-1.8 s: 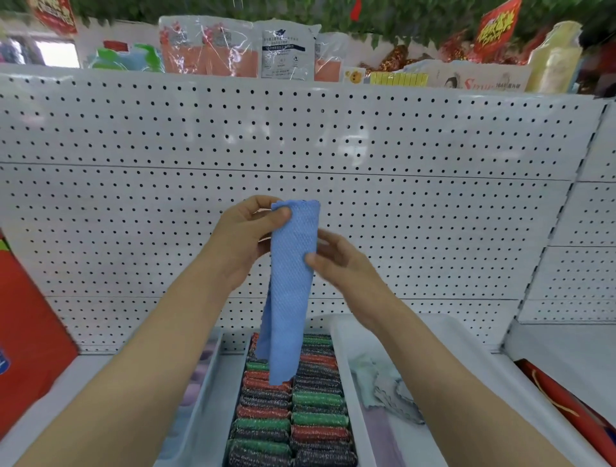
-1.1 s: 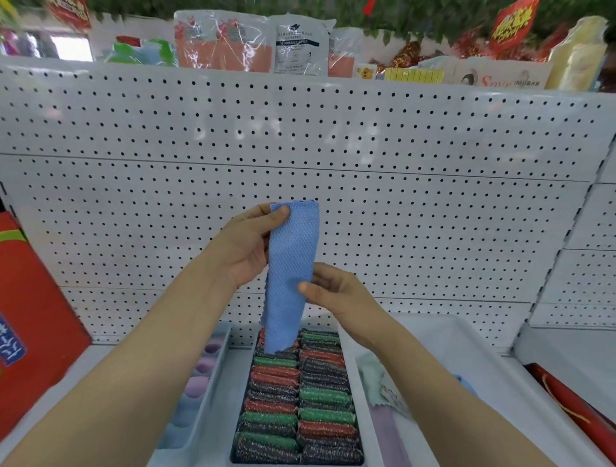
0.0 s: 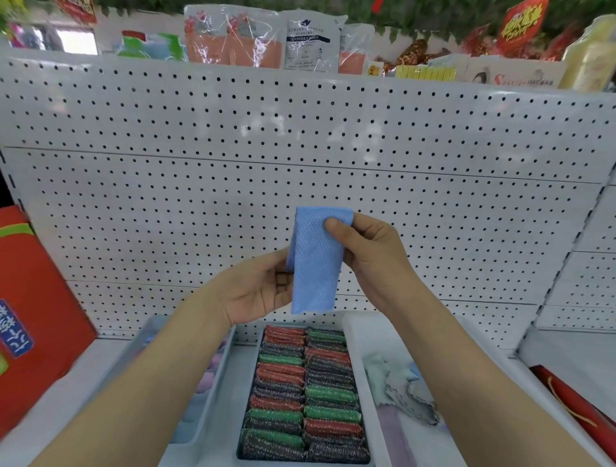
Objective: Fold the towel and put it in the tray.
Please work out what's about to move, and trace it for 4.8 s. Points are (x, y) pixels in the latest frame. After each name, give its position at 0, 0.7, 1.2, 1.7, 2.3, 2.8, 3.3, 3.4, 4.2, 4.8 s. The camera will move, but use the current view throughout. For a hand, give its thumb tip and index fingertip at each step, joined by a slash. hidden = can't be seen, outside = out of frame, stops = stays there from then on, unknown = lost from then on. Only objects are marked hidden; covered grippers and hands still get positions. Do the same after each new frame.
blue textured cloth: (318, 258) (329, 249) (314, 268) (289, 279) (259, 285) (269, 276) (258, 274) (244, 279) (158, 396) (156, 404)
left hand: (298, 252)/(312, 263) (301, 272)/(314, 271) (307, 258)/(289, 227) (276, 258)/(268, 233) (253, 273)/(253, 273) (261, 268)/(260, 260) (251, 268)/(253, 262) (238, 277)/(240, 265) (105, 380)/(113, 372) (104, 377)/(109, 368)
right hand: (330, 227)/(321, 218) (340, 209)/(334, 210) (314, 235)/(306, 236) (293, 270)/(298, 236) (269, 274)/(270, 269) (274, 271)/(272, 258) (267, 269)/(262, 258) (254, 274)/(250, 265) (163, 398)/(165, 390) (149, 407)/(157, 398)

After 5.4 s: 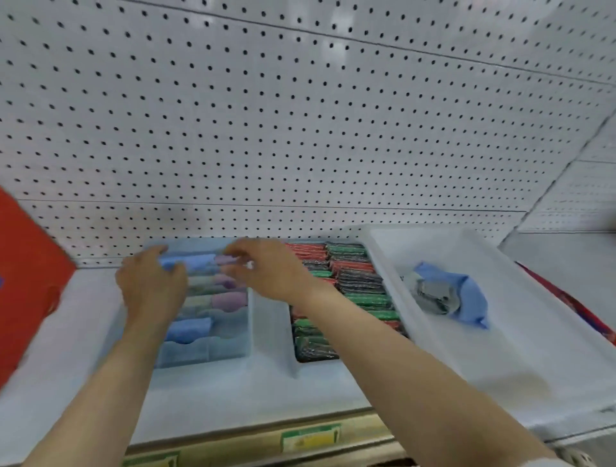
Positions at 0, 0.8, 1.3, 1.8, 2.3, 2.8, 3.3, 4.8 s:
gray cloth: (436, 296) (432, 298) (475, 267) (443, 226) (424, 230) (428, 179) (409, 184) (431, 198)
left hand: (175, 268)/(163, 253) (421, 294)/(424, 290) (462, 251)/(463, 207) (432, 154)/(418, 169) (387, 168)/(372, 186) (383, 184)/(394, 206) (388, 184)/(384, 186) (403, 192)/(413, 182)
right hand: (224, 267)/(226, 254) (445, 294)/(439, 285) (455, 238)/(444, 245) (431, 242)/(409, 243) (431, 231)/(419, 225) (428, 151)/(421, 138) (413, 172)/(396, 160) (429, 200)/(419, 184)

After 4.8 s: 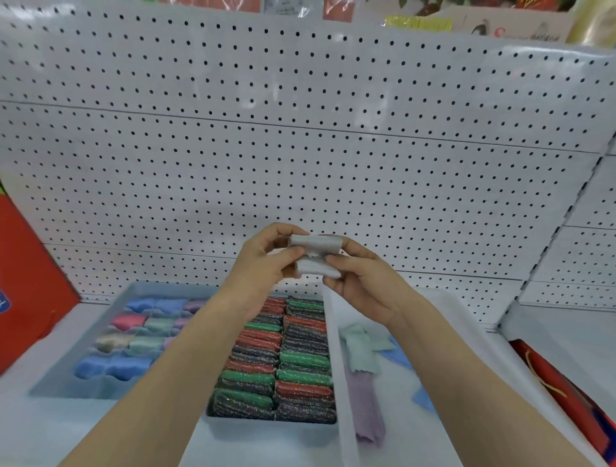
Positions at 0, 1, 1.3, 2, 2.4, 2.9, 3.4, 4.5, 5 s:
gray cloth: (317, 255) (159, 350) (164, 365) (158, 366) (166, 368) stops
blue cloth with scalloped edge: (401, 360) (401, 360) (401, 360) (401, 360) (401, 360) (401, 360) (420, 348) (304, 232) (263, 247)
left hand: (300, 249)/(306, 240) (96, 341)/(99, 330) (95, 337)/(95, 325) (94, 335)/(96, 325) (147, 304)/(133, 289) (362, 364)/(367, 350) (387, 325)/(363, 299) (300, 142)/(306, 147) (274, 152)/(298, 166)
right hand: (325, 258)/(317, 242) (158, 352)/(163, 337) (163, 360)/(168, 348) (152, 366)/(162, 367) (237, 292)/(241, 284) (417, 339)/(428, 328) (405, 328)/(402, 321) (329, 156)/(312, 153) (285, 175)/(272, 170)

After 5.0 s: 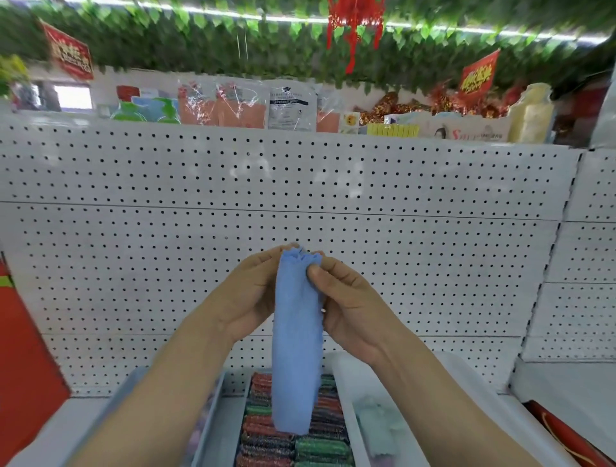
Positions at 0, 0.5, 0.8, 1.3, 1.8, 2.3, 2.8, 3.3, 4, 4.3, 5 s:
blue cloth with scalloped edge: (296, 340) (318, 335) (305, 317) (296, 340) (305, 355) (292, 312) (258, 317) (210, 315) (249, 331) (273, 337) (217, 323)
left hand: (297, 249)/(315, 257) (316, 265)/(314, 247) (296, 254)/(294, 239) (284, 266)/(285, 252) (279, 305)/(286, 296) (283, 319)/(297, 323) (256, 315)/(255, 315) (222, 309)/(209, 281) (251, 327)/(257, 314) (267, 327)/(271, 327) (217, 319)/(222, 308)
right hand: (310, 271)/(295, 264) (313, 277)/(308, 278) (302, 410)/(312, 402) (292, 345)/(285, 344) (288, 324)/(278, 312) (290, 275)/(289, 278) (263, 289)/(267, 284) (229, 335)/(240, 276) (264, 322)/(267, 323) (279, 318)/(280, 319) (238, 322)/(228, 309)

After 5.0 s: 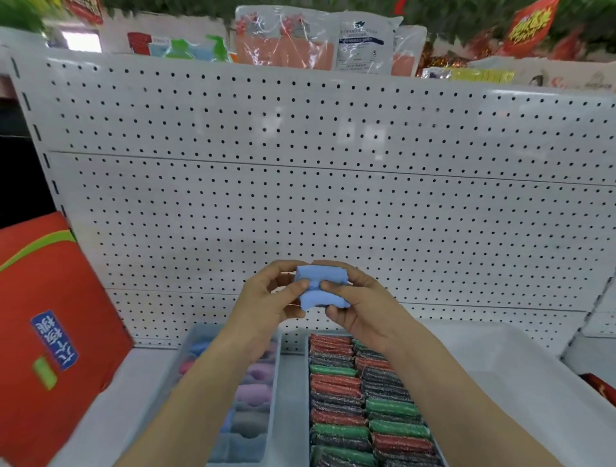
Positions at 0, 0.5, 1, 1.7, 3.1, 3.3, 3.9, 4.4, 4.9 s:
blue cloth with scalloped edge: (321, 287) (177, 336) (144, 430) (128, 447) (232, 447) (232, 447) hidden hidden hidden
pale green cloth: hidden hidden hidden hidden (430, 377) (452, 377) (476, 353) (403, 303) (349, 303)
left hand: (303, 283)/(307, 271) (193, 334)/(200, 319) (160, 396)/(168, 384) (161, 394)/(167, 381) (460, 418)/(462, 421) (463, 420)/(462, 416) (453, 297)/(442, 264) (398, 253)/(393, 247) (326, 223)/(326, 222)
right hand: (324, 286)/(315, 273) (209, 335)/(209, 325) (161, 442)/(167, 428) (153, 438)/(155, 450) (436, 401)/(434, 397) (449, 365)/(463, 375) (449, 282)/(444, 282) (399, 237)/(391, 233) (339, 301)/(327, 302)

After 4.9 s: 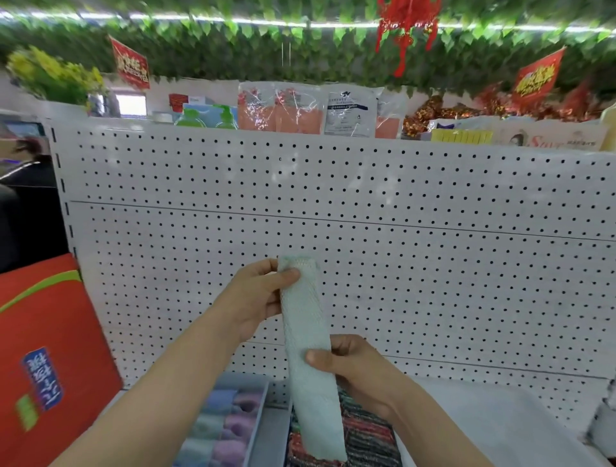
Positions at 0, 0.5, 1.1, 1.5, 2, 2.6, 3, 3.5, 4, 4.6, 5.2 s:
pale green cloth: (311, 358) (299, 366) (321, 310) (311, 343) (304, 335) (290, 339) (281, 338) (270, 359) (291, 361) outside outside
left hand: (298, 274)/(300, 272) (277, 308)/(282, 300) (313, 324)/(315, 317) (299, 330)/(299, 335) (290, 326)/(288, 337) (281, 349)/(283, 326) (270, 340)/(274, 334) (257, 346)/(259, 337) (279, 359)/(283, 350) (131, 449)/(124, 442) (124, 463)/(129, 452)
right hand: (304, 355)/(295, 356) (280, 354)/(278, 344) (318, 281)/(314, 277) (309, 320)/(309, 323) (319, 305)/(312, 308) (296, 349)/(292, 322) (288, 341)/(284, 328) (270, 353)/(268, 347) (288, 357)/(288, 344) outside outside

